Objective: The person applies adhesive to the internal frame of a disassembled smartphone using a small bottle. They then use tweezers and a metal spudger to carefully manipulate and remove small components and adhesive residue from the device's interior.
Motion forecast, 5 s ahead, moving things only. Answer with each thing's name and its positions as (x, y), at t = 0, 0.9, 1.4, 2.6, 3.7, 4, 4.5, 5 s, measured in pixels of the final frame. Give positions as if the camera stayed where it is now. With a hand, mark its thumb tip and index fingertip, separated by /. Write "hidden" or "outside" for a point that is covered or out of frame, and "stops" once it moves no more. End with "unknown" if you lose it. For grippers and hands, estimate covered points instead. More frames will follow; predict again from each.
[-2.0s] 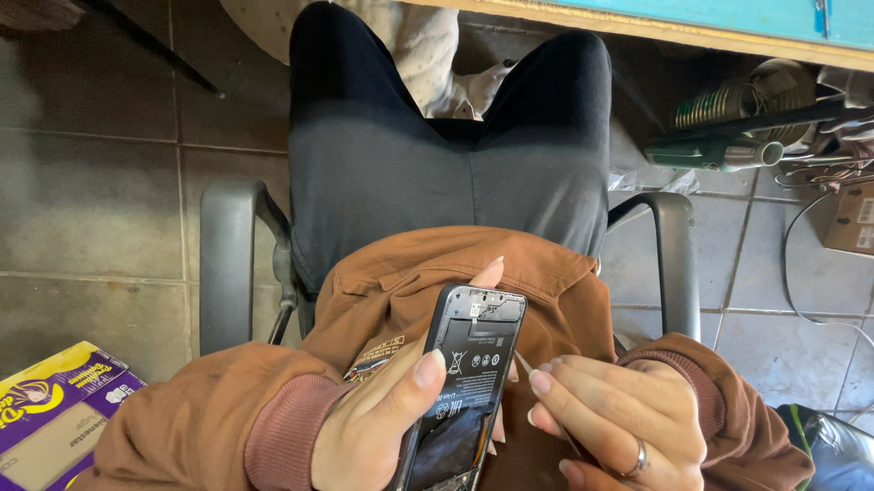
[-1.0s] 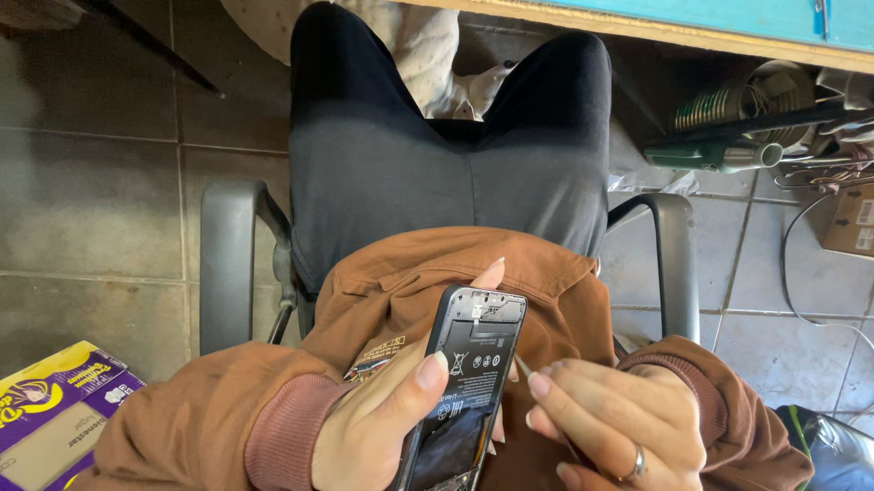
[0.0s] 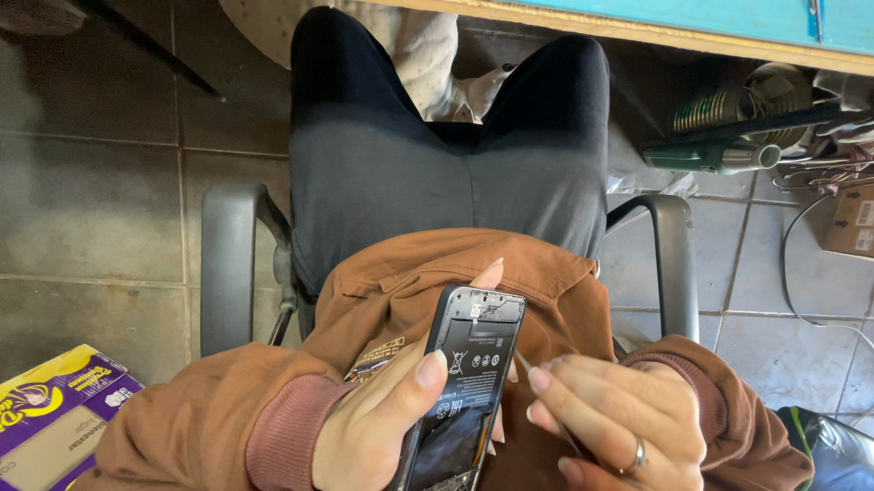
flat metal scalpel-like spudger: (560, 423) (560, 423) (562, 419) (562, 419) (566, 340) (581, 356) (648, 311) (654, 250)
left hand: (444, 361)/(491, 286) (445, 362)/(492, 285) (445, 360)/(494, 283) (445, 362)/(491, 280) (435, 369)/(477, 265) (443, 372)/(480, 270) (425, 370)/(483, 274) (403, 357)/(455, 251)
right hand: (564, 466)/(549, 408) (562, 461)/(553, 414) (564, 466)/(549, 404) (558, 447)/(567, 434) (516, 333)/(520, 343) (521, 328)/(519, 336) (531, 297)/(542, 286) (570, 279)/(558, 281)

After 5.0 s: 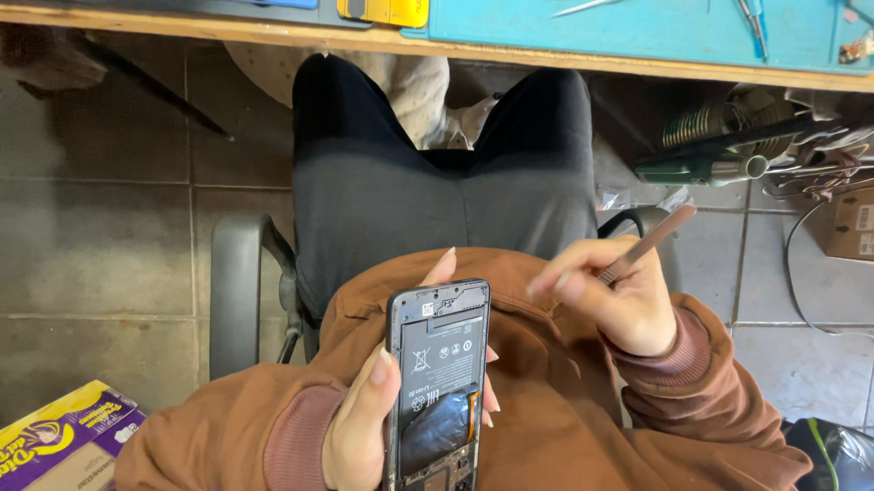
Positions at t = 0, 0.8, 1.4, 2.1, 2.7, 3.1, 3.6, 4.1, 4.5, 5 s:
flat metal scalpel-like spudger: (625, 261) (600, 193) (589, 152) (604, 164) (613, 185) (636, 182) (631, 207) (564, 297) (580, 286) (568, 311)
left hand: (391, 364)/(441, 269) (396, 356)/(444, 268) (399, 360)/(450, 275) (398, 358)/(455, 275) (405, 353)/(455, 271) (410, 365)/(465, 280) (406, 373)/(464, 283) (413, 383)/(459, 286) (407, 392)/(450, 289) (409, 408)/(420, 281)
right hand: (551, 292)/(541, 294) (566, 200)/(541, 184) (581, 160)/(606, 148) (598, 167)/(599, 166) (559, 233)/(617, 183) (572, 215)/(635, 186) (564, 244)/(623, 231) (495, 371)/(555, 329) (523, 327)/(568, 327) (489, 360)/(552, 344)

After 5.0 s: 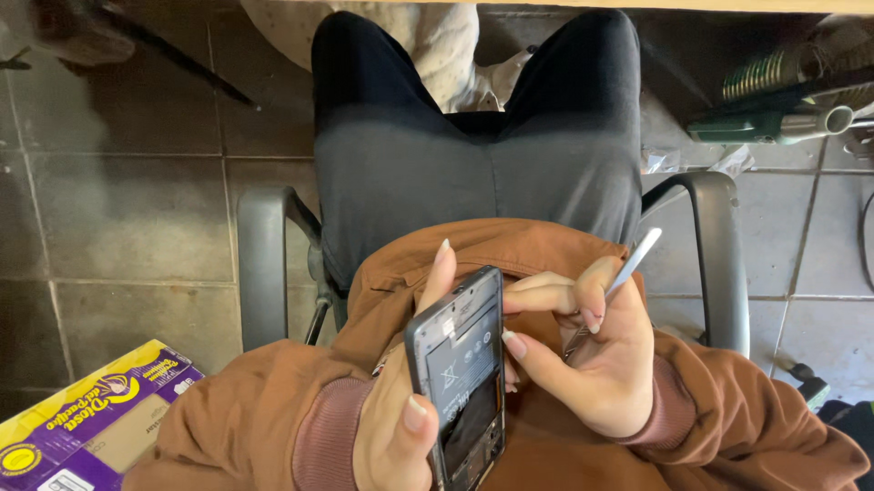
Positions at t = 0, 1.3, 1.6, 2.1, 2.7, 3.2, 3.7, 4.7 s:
black smartphone with exposed battery: (464, 382) (459, 386) (459, 392) (462, 394) (467, 390) (465, 391) (469, 390) (479, 392)
flat metal scalpel-like spudger: (608, 293) (607, 286) (609, 312) (616, 299) (631, 287) (588, 271) (589, 265) (603, 236)
left hand: (425, 407)/(441, 259) (427, 418)/(453, 282) (422, 421)/(451, 283) (423, 419)/(456, 283) (431, 407)/(464, 273) (421, 405)/(457, 276) (412, 401)/(463, 271) (435, 386)/(477, 271)
right hand: (517, 344)/(589, 329) (512, 322)/(575, 319) (516, 339)/(580, 337) (522, 330)/(585, 328) (533, 309)/(602, 307) (512, 332)/(579, 298) (518, 370)/(583, 303) (528, 337)/(597, 270)

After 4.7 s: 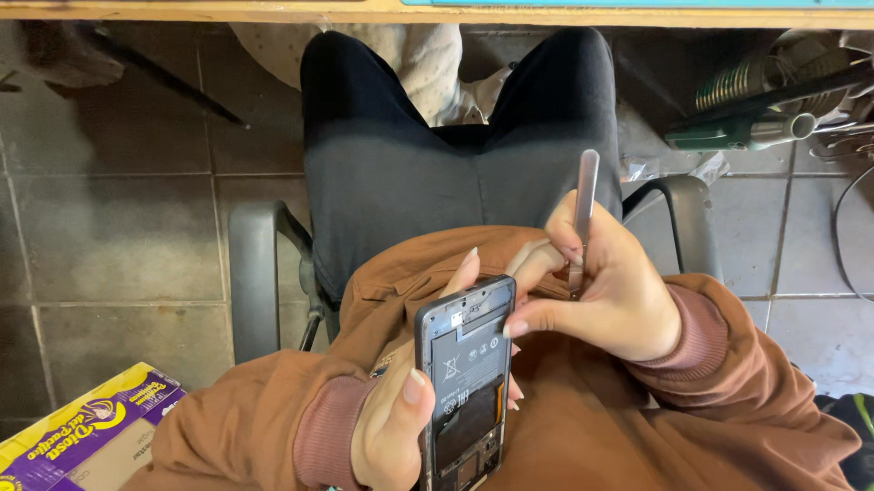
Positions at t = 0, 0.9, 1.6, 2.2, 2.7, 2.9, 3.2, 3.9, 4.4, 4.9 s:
black smartphone with exposed battery: (467, 386) (468, 386) (462, 375) (466, 379) (480, 385) (483, 386) (476, 396) (476, 398) (483, 400) (483, 405)
flat metal scalpel-like spudger: (580, 235) (561, 241) (610, 272) (581, 217) (609, 209) (644, 168) (738, 197) (628, 250) (624, 252) (627, 258)
left hand: (425, 378)/(463, 272) (425, 380)/(468, 277) (421, 373)/(459, 265) (414, 354)/(467, 261) (435, 351)/(481, 264) (469, 441)/(495, 371) (387, 352)/(318, 419) (413, 399)/(483, 288) (426, 424)/(494, 306) (422, 444)/(483, 318)
right hand: (514, 333)/(576, 267) (511, 355)/(568, 280) (524, 322)/(604, 304) (522, 298)/(579, 249) (505, 286)/(604, 243) (532, 251)/(625, 221) (582, 293)/(703, 242) (560, 317)/(622, 293) (544, 338)/(614, 304) (549, 342)/(613, 309)

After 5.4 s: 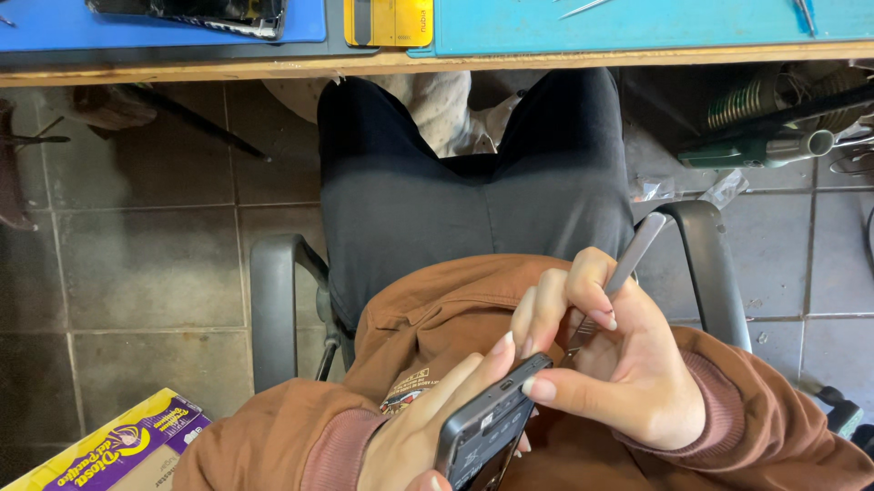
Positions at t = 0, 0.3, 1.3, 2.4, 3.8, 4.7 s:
flat metal scalpel-like spudger: (608, 289) (616, 288) (622, 289) (617, 290) (591, 275) (587, 289)
left hand: (432, 482)/(500, 350) (429, 479)/(496, 346) (430, 483)/(497, 349) (439, 478)/(501, 352) (464, 445)/(494, 322) (467, 452)/(502, 330)
right hand: (535, 387)/(601, 336) (543, 373)/(608, 335) (550, 373)/(614, 333) (547, 378)/(610, 332) (511, 376)/(579, 320) (521, 381)/(581, 332)

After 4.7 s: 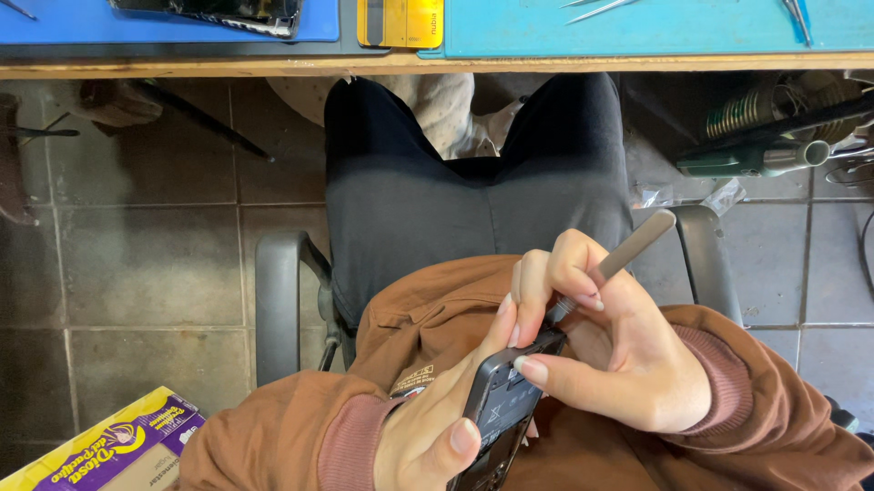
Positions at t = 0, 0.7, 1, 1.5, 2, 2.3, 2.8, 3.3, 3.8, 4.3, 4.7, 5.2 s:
black smartphone with exposed battery: (503, 420) (503, 417) (504, 420) (502, 412) (497, 416) (497, 411) (492, 410) (487, 408) (485, 403) (487, 384) (514, 428) (520, 440)
flat metal scalpel-like spudger: (591, 278) (593, 275) (599, 278) (598, 266) (704, 243) (728, 252) (698, 271) (660, 274) (712, 265) (683, 299) (609, 438) hidden
left hand: (473, 437)/(507, 321) (478, 423)/(509, 312) (475, 426)/(509, 315) (470, 406)/(505, 305) (457, 410)/(502, 304) (453, 410)/(502, 308) (443, 409)/(498, 302) (442, 408)/(497, 300) (435, 401)/(498, 293) (455, 409)/(461, 264) outside/(519, 338) outside/(489, 386)
right hand: (527, 367)/(585, 321) (526, 358)/(587, 317) (532, 367)/(590, 321) (526, 340)/(594, 304) (606, 296)/(693, 279) (676, 283)/(707, 290) (717, 273)/(676, 268) (670, 276)/(626, 262) (729, 236)/(687, 273) (661, 310)/(656, 305) (607, 468)/(597, 472) unknown

